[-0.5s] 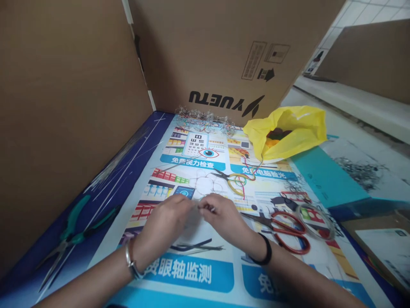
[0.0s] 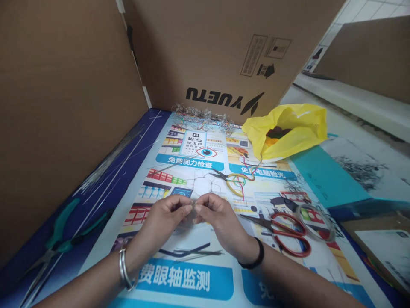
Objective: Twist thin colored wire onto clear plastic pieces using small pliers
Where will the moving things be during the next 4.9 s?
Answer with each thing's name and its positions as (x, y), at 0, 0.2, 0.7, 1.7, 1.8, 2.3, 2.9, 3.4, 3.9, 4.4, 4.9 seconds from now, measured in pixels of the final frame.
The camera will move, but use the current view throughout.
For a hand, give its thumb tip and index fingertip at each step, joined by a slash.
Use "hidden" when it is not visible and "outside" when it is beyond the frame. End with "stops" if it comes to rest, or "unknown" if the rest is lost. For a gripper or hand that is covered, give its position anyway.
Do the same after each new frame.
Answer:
left hand: (192, 206)/(192, 207) (192, 206)/(192, 206) (187, 206)/(191, 205) (182, 204)/(188, 203) (182, 204)/(189, 205) (185, 221)/(190, 224) (194, 226)/(199, 235) (195, 234)/(201, 241) (188, 236)/(193, 238) stops
right hand: (196, 206)/(198, 209) (196, 206)/(198, 209) (208, 203)/(207, 197) (202, 264)/(206, 251) (204, 255)/(208, 253) (206, 257)/(205, 263) (212, 247)/(213, 255) (212, 232)/(213, 238) (216, 226)/(212, 231) (211, 223)/(205, 228) (206, 226)/(203, 228)

